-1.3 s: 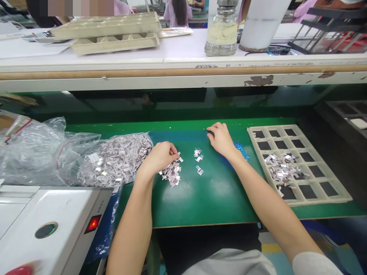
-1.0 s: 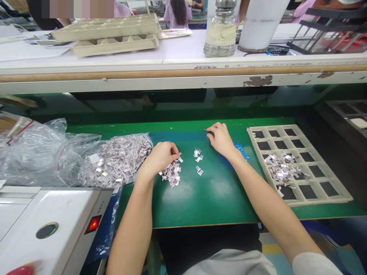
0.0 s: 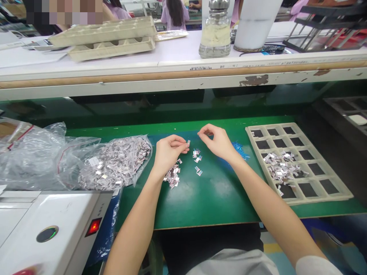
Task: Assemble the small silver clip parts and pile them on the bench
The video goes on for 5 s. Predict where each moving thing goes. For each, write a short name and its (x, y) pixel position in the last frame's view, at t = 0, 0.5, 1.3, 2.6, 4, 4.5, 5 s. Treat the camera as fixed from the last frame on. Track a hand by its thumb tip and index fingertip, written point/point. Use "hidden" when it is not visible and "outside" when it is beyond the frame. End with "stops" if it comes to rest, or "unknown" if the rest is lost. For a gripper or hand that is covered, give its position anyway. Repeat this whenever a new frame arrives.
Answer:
small silver clip: (189, 143) (190, 144) (193, 143) (196, 149) stops
small silver clip: hidden hidden hidden (183, 161) (184, 157) (185, 157) (185, 151)
left hand: (192, 144)/(187, 144) (194, 144)/(188, 145) (196, 146)/(190, 145) (182, 161)/(182, 161) (184, 158)/(183, 159) (185, 157)/(184, 158) (187, 151)/(184, 152)
right hand: (201, 135)/(200, 137) (194, 141)/(193, 143) (194, 141)/(192, 140) (206, 132)/(203, 129) (203, 134)/(204, 133) (203, 134)/(204, 135) (202, 129)/(203, 133)

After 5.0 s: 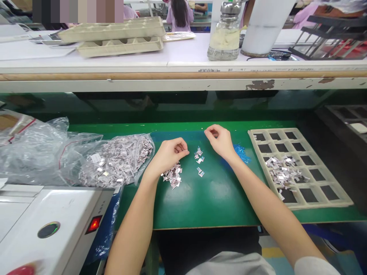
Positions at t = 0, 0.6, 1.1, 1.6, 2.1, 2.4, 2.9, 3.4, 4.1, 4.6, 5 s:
small silver clip: (188, 152) (191, 147) (192, 147) (192, 142) (194, 143) (194, 144) (194, 144) (195, 147) hidden hidden hidden
left hand: (190, 152)/(187, 153) (195, 149)/(188, 147) (197, 149)/(189, 147) (195, 145)/(190, 144) (196, 146)/(190, 144) (196, 146)/(191, 145) (197, 146)/(191, 145) (192, 151)/(189, 147) (175, 154)/(177, 158) (183, 146)/(188, 145) (192, 145)/(190, 146)
right hand: (206, 131)/(206, 134) (204, 128)/(205, 131) (206, 127)/(207, 130) (201, 133)/(200, 136) (198, 142)/(193, 145) (198, 142)/(192, 145) (196, 142)/(190, 144) (199, 147)/(193, 141) (208, 135)/(204, 133) (209, 133)/(205, 130) (210, 130)/(207, 133)

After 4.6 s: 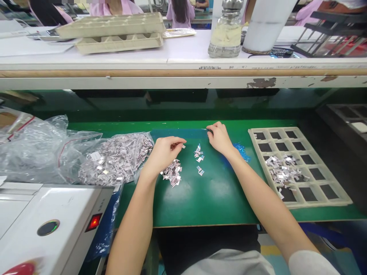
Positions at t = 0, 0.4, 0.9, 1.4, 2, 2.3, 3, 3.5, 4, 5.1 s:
small silver clip: (183, 146) (189, 142) (195, 141) (195, 141) (197, 146) (198, 147) hidden hidden hidden hidden
small silver clip: hidden hidden hidden hidden hidden hidden (181, 145) (188, 139) (192, 140) hidden
left hand: (183, 144)/(188, 144) (192, 144)/(190, 145) (196, 143)/(194, 143) (197, 143)/(194, 143) (180, 143)/(180, 141) (177, 148)/(176, 147) (179, 144)/(183, 144) (190, 140)/(188, 140) (194, 143)/(192, 143) (175, 158)/(177, 162)
right hand: (209, 131)/(205, 129) (210, 129)/(207, 132) (198, 136)/(196, 139) (197, 137)/(195, 140) (200, 144)/(195, 141) (200, 145)/(197, 144) (208, 132)/(205, 130) (199, 133)/(198, 136) (194, 139)/(193, 141) (206, 135)/(202, 131)

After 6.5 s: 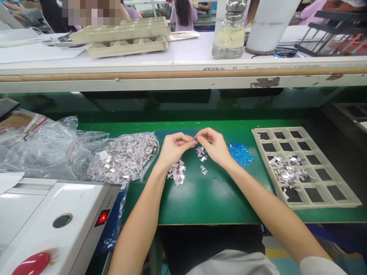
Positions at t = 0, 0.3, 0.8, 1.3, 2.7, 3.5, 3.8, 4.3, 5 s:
small silver clip: (196, 140) (196, 141) (198, 149) hidden hidden hidden hidden hidden hidden
small silver clip: hidden hidden hidden hidden (191, 137) (195, 143) hidden hidden hidden
small silver clip: hidden hidden hidden hidden hidden hidden hidden (183, 143) (188, 134)
left hand: (199, 143)/(192, 143) (199, 144)/(193, 144) (180, 150)/(180, 147) (178, 148)/(180, 149) (191, 140)/(192, 141) (179, 157)/(179, 158) (174, 156)/(177, 157) (181, 144)/(182, 144) (188, 135)/(188, 138)
right hand: (196, 137)/(197, 138) (196, 139)/(196, 139) (200, 148)/(199, 144) (209, 132)/(205, 129) (194, 135)/(191, 136) (199, 141)/(195, 141) (205, 129)/(201, 126) (205, 128)/(202, 129) (190, 131)/(188, 133)

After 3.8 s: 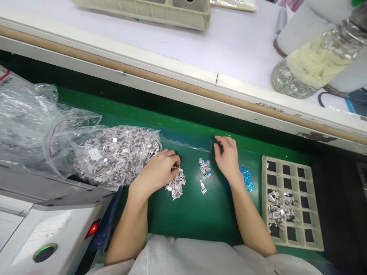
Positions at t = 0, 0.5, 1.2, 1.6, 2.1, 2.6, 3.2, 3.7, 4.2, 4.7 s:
small silver clip: hidden (190, 162) (200, 157) (200, 158) (202, 161) hidden hidden hidden hidden hidden
left hand: (176, 167)/(179, 169) (189, 163)/(190, 164) (200, 159)/(198, 159) (200, 161)/(200, 161) (186, 175)/(183, 173) (186, 169)/(187, 173) (195, 156)/(192, 154) (196, 154)/(196, 152) (196, 158)/(198, 156) (198, 158)/(199, 157)
right hand: (217, 145)/(213, 139) (218, 145)/(214, 145) (203, 156)/(200, 156) (202, 157)/(200, 152) (208, 159)/(203, 155) (214, 144)/(211, 139) (211, 149)/(208, 148) (204, 154)/(202, 152) (201, 155)/(198, 157) (201, 156)/(195, 150)

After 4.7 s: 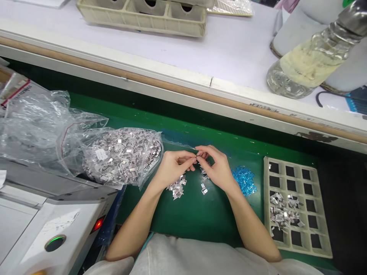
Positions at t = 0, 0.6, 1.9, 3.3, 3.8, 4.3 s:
left hand: (197, 158)/(198, 157) (182, 169)/(182, 174) (196, 155)/(194, 154) (185, 171)/(184, 175) (186, 167)/(186, 174) (193, 159)/(191, 160)
right hand: (200, 156)/(195, 151) (206, 154)/(203, 152) (201, 152)/(199, 151) (212, 146)/(208, 143) (213, 144)/(210, 143) (201, 155)/(198, 155)

